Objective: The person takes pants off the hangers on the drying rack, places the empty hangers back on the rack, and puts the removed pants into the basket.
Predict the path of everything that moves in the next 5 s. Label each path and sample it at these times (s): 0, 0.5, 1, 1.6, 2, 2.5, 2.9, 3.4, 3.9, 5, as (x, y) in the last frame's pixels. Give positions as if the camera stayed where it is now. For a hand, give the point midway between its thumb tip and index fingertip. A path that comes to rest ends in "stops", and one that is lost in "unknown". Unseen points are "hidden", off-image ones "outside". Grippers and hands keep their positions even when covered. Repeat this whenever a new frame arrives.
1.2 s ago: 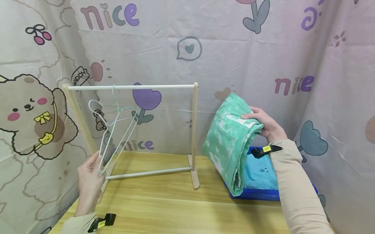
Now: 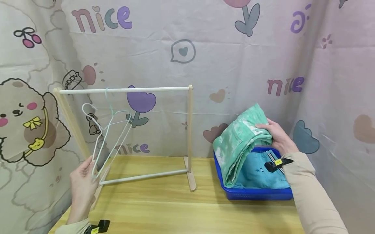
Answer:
green tie-dye pants: (240, 141) (245, 147) (251, 153) (256, 164) (256, 167) (255, 169) (255, 171) (259, 170) stops
white clothes hanger: (101, 135) (101, 135) (100, 135) (100, 134) (101, 135) (102, 136) (102, 135) (98, 135) (95, 131) (93, 124)
left hand: (87, 159) (88, 159) (87, 159) (87, 159) (87, 160) (88, 160) (88, 160) (84, 161) (81, 158) (75, 154)
right hand: (255, 121) (263, 127) (270, 137) (276, 150) (277, 155) unknown

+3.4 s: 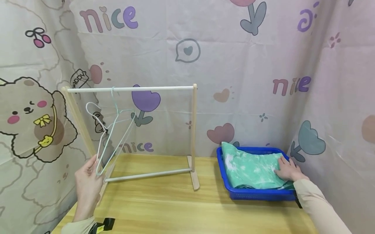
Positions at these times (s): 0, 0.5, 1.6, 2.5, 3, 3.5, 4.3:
white clothes hanger: (104, 133) (102, 129) (99, 122) (101, 120) (98, 120) (98, 118) (95, 117)
left hand: (91, 158) (88, 155) (82, 151) (83, 149) (82, 149) (81, 147) (78, 140)
right hand: (275, 166) (268, 166) (229, 162) (200, 147) (193, 136) (189, 132) (189, 133)

